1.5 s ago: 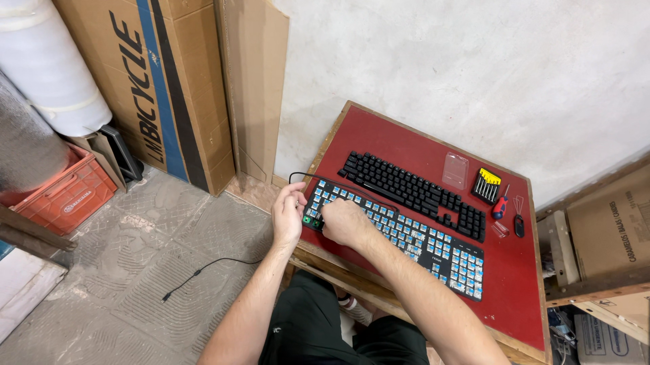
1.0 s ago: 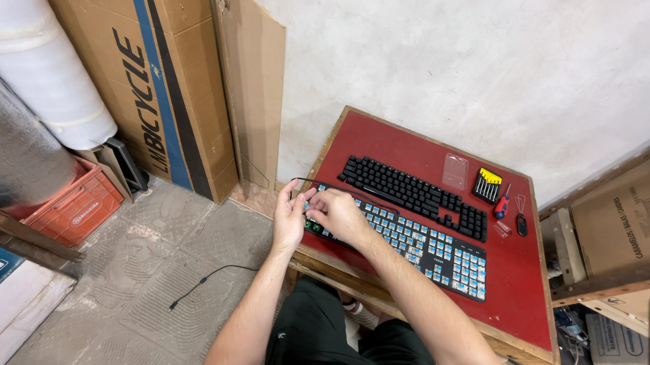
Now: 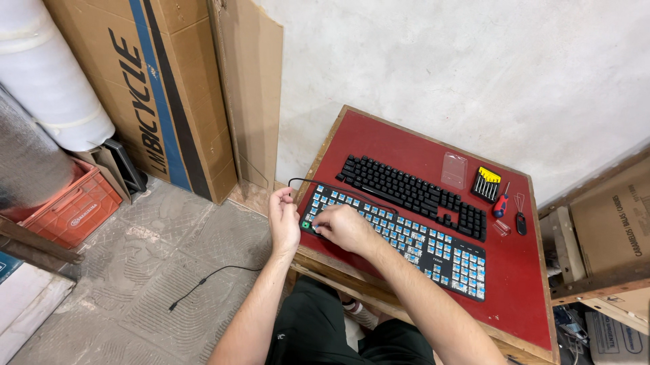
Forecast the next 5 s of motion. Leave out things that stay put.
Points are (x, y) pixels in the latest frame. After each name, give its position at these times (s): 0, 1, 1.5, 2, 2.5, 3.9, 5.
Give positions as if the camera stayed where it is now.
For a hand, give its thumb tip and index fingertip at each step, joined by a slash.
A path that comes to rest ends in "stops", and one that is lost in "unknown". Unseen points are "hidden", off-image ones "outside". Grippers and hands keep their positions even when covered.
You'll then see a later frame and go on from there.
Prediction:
keyboard with exposed blue switches: (394, 237) (394, 237) (394, 237) (394, 237) (394, 237) (422, 243) (425, 244)
small blue key switch: hidden (304, 198) (318, 201) (313, 216) (307, 220) (349, 230) (349, 230)
left hand: (288, 203)/(291, 190) (305, 199)/(305, 191) (314, 205)/(315, 195) (301, 217)/(309, 213) (297, 221)/(297, 220) (352, 201)/(339, 189) (395, 245)/(383, 203)
right hand: (318, 227)/(314, 224) (316, 229)/(316, 232) (363, 241)/(367, 232) (363, 243)/(366, 234) (364, 243)/(367, 234) (537, 263)/(531, 255) (447, 253)/(473, 225)

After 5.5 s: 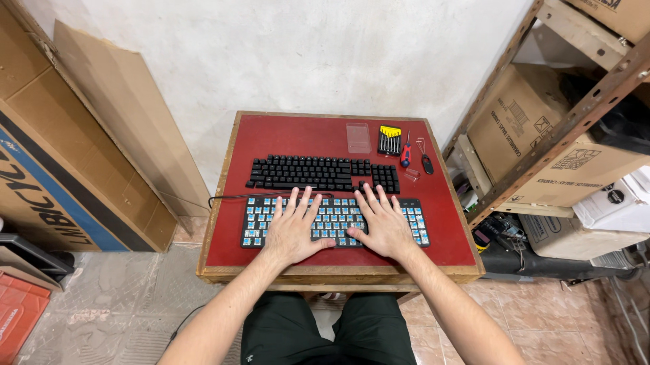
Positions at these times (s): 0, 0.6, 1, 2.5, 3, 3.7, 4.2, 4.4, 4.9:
long black keycap: hidden hidden hidden (413, 193) (426, 232) stops
left hand: (338, 244)/(320, 194) (356, 245)/(335, 195) (360, 252)/(335, 203) (368, 222)/(366, 208) stops
right hand: (345, 230)/(356, 192) (332, 224)/(343, 183) (329, 226)/(337, 193) (407, 203)/(411, 191) (423, 243)/(424, 231) (433, 240)/(429, 237) (432, 232)/(424, 232) (414, 202)/(408, 198) (399, 190)/(397, 184)

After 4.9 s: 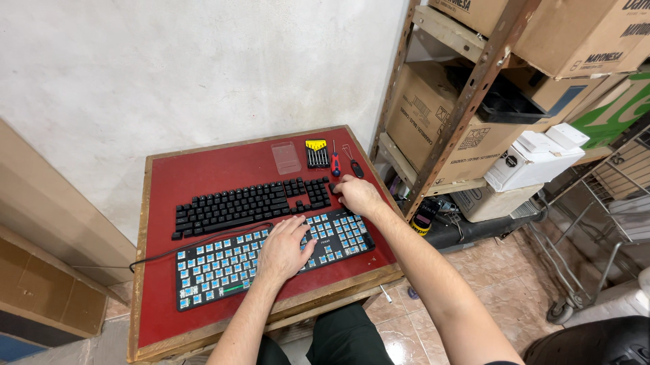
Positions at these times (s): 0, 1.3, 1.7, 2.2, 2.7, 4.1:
long black keycap: (333, 189) (363, 223) stops
small black keycap: hidden hidden hidden (327, 180) (326, 180) (359, 213)
right hand: (339, 199)/(335, 193) (366, 227)/(363, 224) (379, 219)/(367, 223) (374, 215)/(362, 221) (337, 192)/(330, 175) (362, 216)/(361, 215)

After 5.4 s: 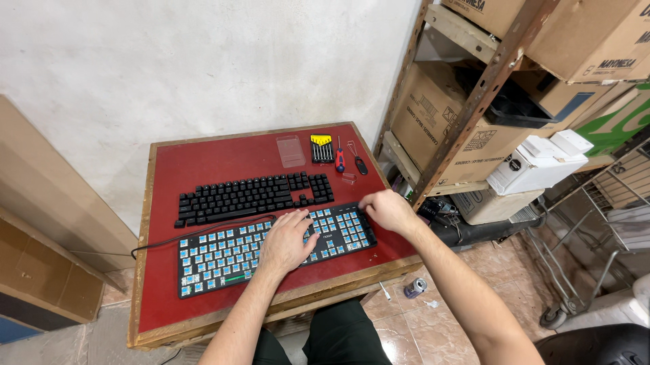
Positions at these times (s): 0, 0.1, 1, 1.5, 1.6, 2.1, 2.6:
small black keycap: hidden hidden (344, 206) (366, 241) stops
right hand: (366, 207)/(360, 209) (355, 197)/(349, 195) (348, 208)/(347, 206) (374, 242)/(374, 240) (372, 243)/(373, 241) (375, 241)/(372, 241) (373, 216)/(365, 216)

